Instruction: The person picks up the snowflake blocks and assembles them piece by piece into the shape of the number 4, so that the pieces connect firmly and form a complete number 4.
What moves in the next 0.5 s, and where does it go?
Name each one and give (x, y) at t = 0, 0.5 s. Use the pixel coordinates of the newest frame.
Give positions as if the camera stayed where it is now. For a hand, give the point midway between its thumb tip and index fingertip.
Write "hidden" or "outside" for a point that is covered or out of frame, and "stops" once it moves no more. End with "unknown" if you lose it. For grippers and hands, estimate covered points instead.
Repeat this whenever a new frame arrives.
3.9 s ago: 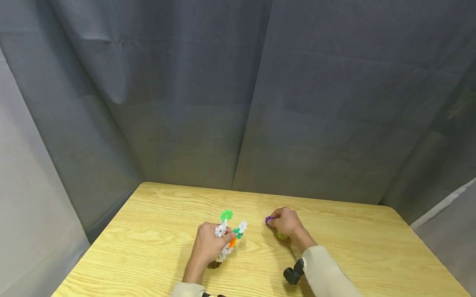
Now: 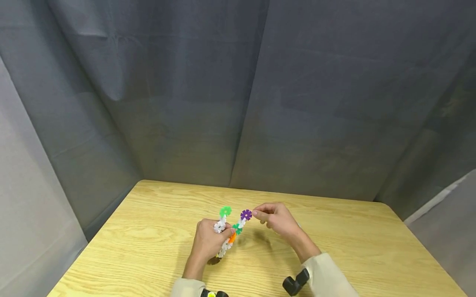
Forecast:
right hand: (259, 211) (272, 213)

